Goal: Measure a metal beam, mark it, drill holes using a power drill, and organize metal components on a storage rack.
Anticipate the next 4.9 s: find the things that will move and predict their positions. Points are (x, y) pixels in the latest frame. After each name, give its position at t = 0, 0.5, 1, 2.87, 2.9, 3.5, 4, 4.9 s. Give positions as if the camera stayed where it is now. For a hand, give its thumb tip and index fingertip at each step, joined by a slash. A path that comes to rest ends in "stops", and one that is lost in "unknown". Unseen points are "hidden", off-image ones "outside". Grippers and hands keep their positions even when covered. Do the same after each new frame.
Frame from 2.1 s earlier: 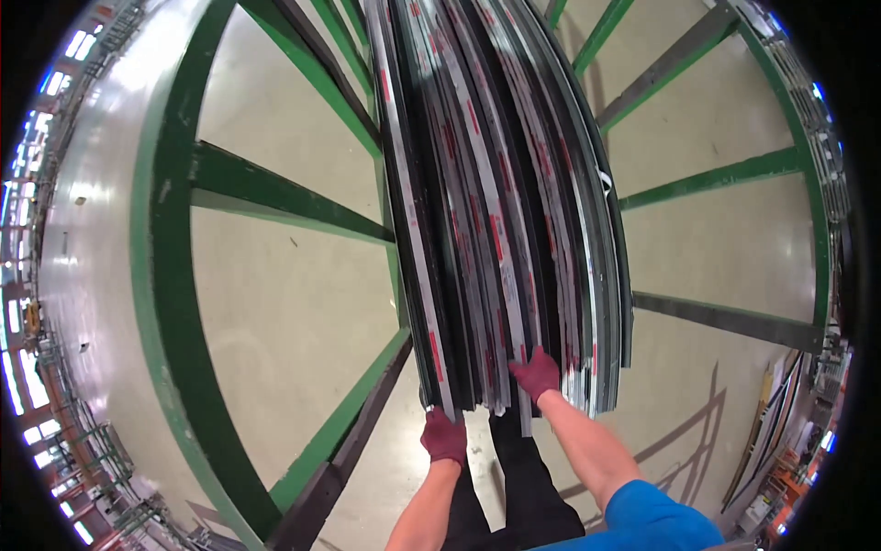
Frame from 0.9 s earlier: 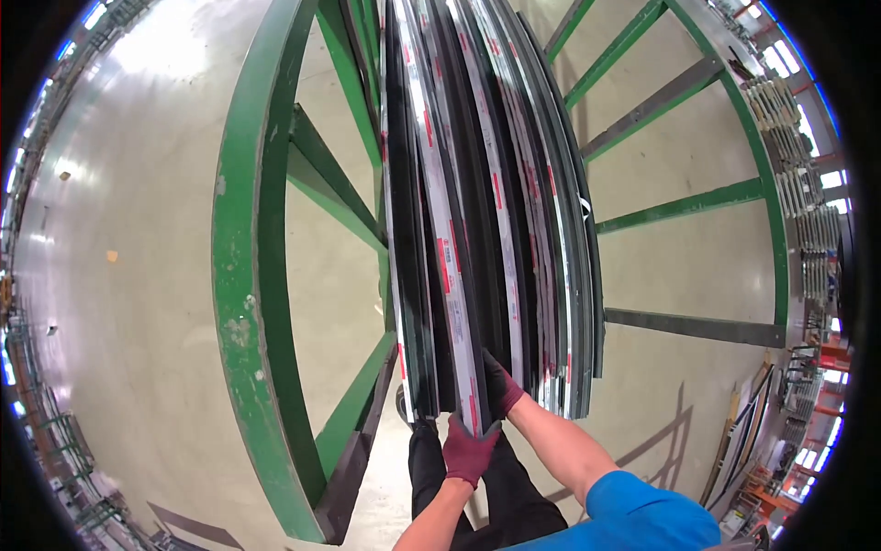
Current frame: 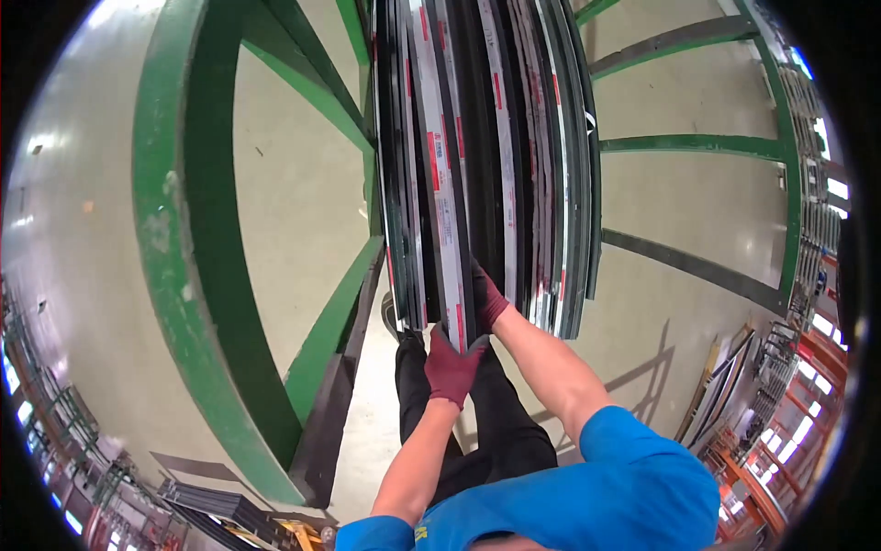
bundle of black metal profiles: (442, 158) (446, 216) (443, 234) (437, 130) (436, 131) (472, 142) (459, 147) (420, 130)
left hand: (485, 340)/(441, 322) (453, 339)/(448, 328) (439, 339)/(450, 334) (442, 348)/(453, 350) (443, 348)/(453, 350) (433, 329)/(408, 324) (429, 320)/(390, 312) (447, 334)/(420, 324)
right hand: (467, 258)/(438, 268) (472, 271)/(465, 277) (463, 298)/(471, 291) (446, 247)/(468, 231) (446, 249)/(469, 231) (470, 277)/(487, 252) (475, 275)/(491, 257) (476, 274)/(493, 258)

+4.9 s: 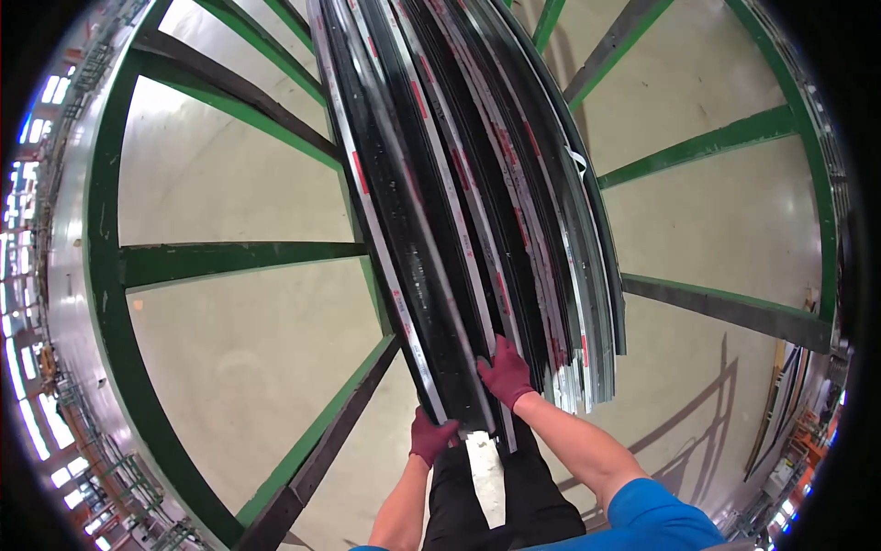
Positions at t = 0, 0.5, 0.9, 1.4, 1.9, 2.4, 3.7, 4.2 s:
bundle of black metal profiles: (399, 220) (397, 224) (395, 238) (396, 236) (401, 229) (417, 231) (408, 286) (422, 257)
left hand: (459, 422)/(435, 412) (466, 422)/(436, 422) (468, 427)/(439, 426) (452, 415)/(448, 408) (456, 417)/(439, 415) (455, 425)/(446, 417) (437, 446)/(454, 437) (432, 438)/(443, 429)
right hand: (482, 359)/(500, 337) (484, 369)/(514, 334) (434, 410)/(454, 375) (450, 397)/(469, 387) (456, 421)/(475, 401) (480, 380)/(504, 364) (461, 392)/(474, 367) (517, 372)/(533, 359)

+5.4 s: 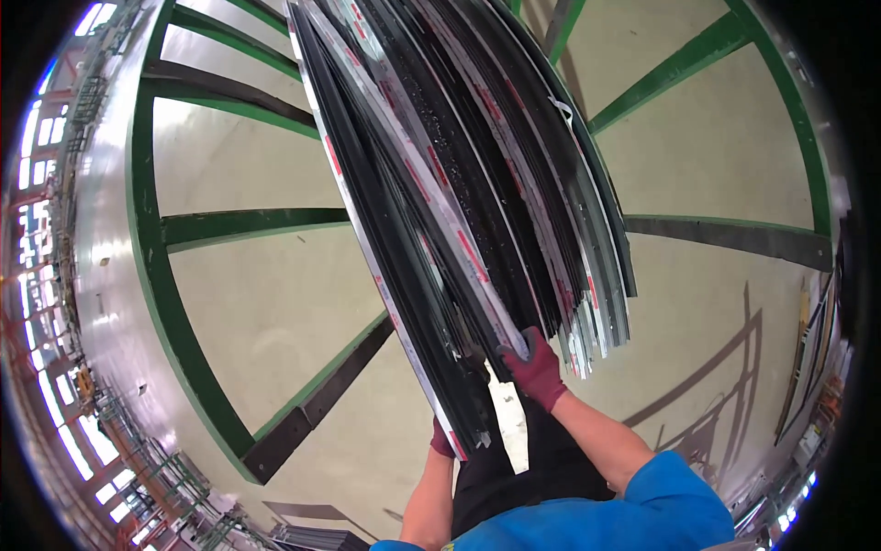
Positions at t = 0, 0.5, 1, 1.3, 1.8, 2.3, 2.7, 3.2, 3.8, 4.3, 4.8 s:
bundle of black metal profiles: (406, 234) (404, 216) (402, 259) (410, 347) (376, 403) (379, 385) (364, 462) (430, 438) (481, 516) (445, 531) (434, 479)
left hand: (447, 397)/(466, 389) (474, 395)/(495, 395) (478, 408)/(494, 406) (510, 414)/(505, 401) (506, 452)/(482, 431) (440, 409)/(475, 393) (447, 451)/(477, 434) (397, 378)/(444, 350) (538, 408)/(491, 393) (527, 427)/(478, 410) (481, 337)/(444, 323)
right hand: (501, 354)/(521, 339) (567, 319)/(573, 302) (609, 342)/(611, 337) (596, 412)/(598, 398) (529, 455)/(541, 424) (528, 515)/(525, 484) (523, 536)/(530, 499) outside/(542, 530) (619, 523)/(597, 513) (602, 529)/(580, 522) (610, 509)/(596, 507)

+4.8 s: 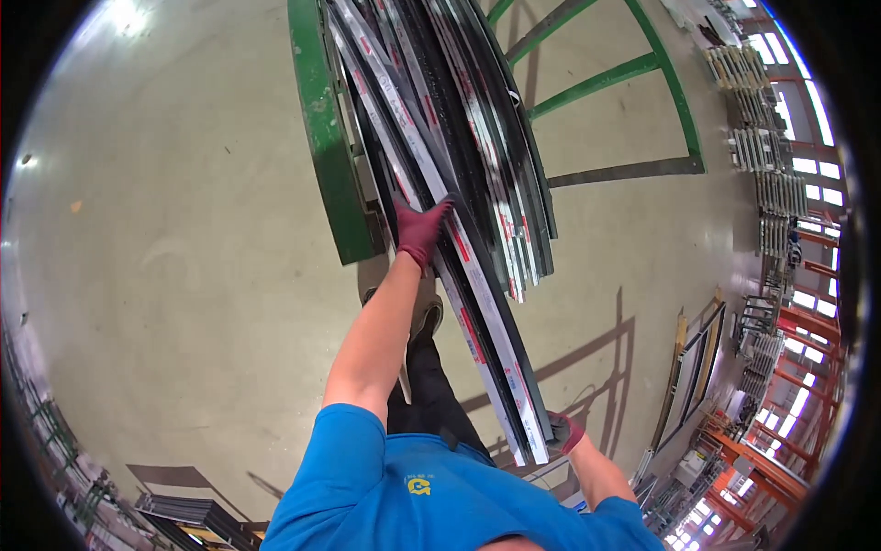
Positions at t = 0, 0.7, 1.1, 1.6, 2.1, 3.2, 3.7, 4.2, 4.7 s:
bundle of black metal profiles: (447, 241) (442, 227) (443, 238) (496, 291) (264, 283) (265, 213) (245, 179) stops
black metal profile with silver strip: hidden hidden hidden hidden hidden hidden hidden (438, 146) (439, 108)
left hand: (446, 202)/(412, 193) (432, 203)/(428, 197) (455, 287)/(454, 273) (484, 396)/(489, 357) (303, 407)/(314, 370) (258, 270)/(261, 266) (283, 347)/(290, 337) (273, 379)/(271, 370) (441, 337)/(429, 317)
right hand: (537, 418)/(521, 419) (529, 432)/(525, 427) (518, 501)/(521, 487) (478, 525)/(485, 511) (441, 506)/(450, 484) (312, 320)/(318, 324) (359, 343)/(370, 339) (461, 242)/(500, 225) (478, 252)/(497, 234)

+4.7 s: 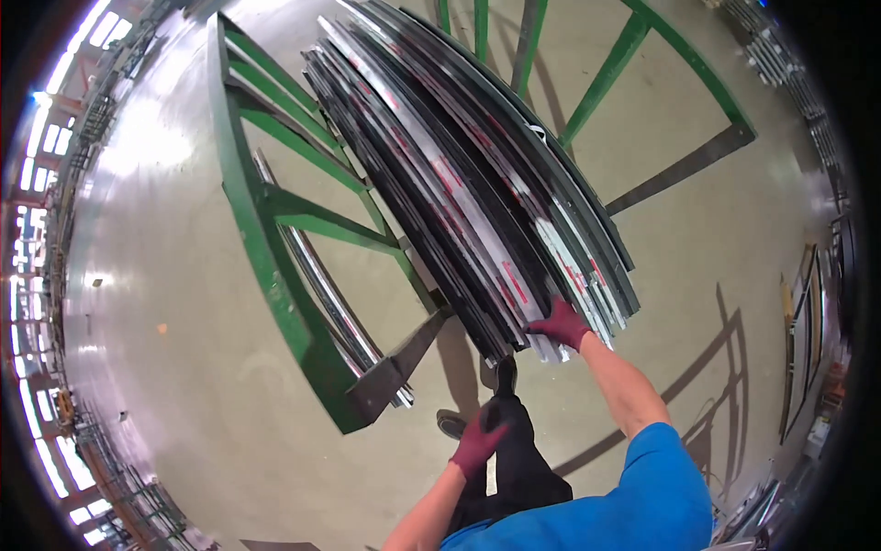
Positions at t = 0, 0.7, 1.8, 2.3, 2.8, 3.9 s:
black metal profile with silver strip: (447, 186) (435, 230) (483, 296) (469, 267) (446, 343) (316, 413)
left hand: (510, 426)/(499, 405) (477, 373)/(482, 376) (551, 465)/(530, 451) (519, 467)/(488, 450) (472, 509)/(442, 488) (423, 522)/(419, 530)
right hand: (538, 324)/(555, 296) (486, 324)/(468, 324) (525, 358)/(503, 379) (500, 345)/(487, 358) (483, 427)/(447, 420) (361, 418)/(373, 424)

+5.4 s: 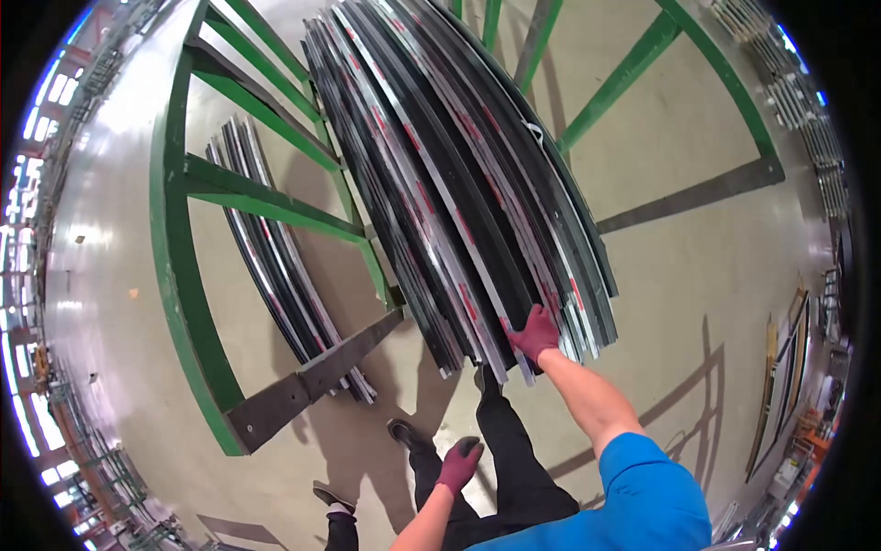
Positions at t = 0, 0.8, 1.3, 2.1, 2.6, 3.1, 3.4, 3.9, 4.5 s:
black metal profile with silver strip: (454, 200) (457, 216) (447, 225) (449, 215) (451, 222) (459, 221) (456, 218) (469, 222) (445, 341)
left hand: (480, 448)/(476, 440) (533, 410)/(495, 388) (501, 440)/(487, 428) (503, 441)/(477, 434) (475, 444)/(457, 439) (466, 463)/(448, 455) (458, 463)/(440, 453) (451, 464)/(433, 448) (435, 465)/(426, 455)
right hand: (508, 330)/(538, 312) (499, 332)/(483, 327) (499, 330)/(458, 337) (488, 310)/(459, 330) (463, 337)/(448, 357) (462, 362)/(454, 374) (455, 362)/(453, 373) (458, 361)/(455, 370) (449, 359)/(449, 368)

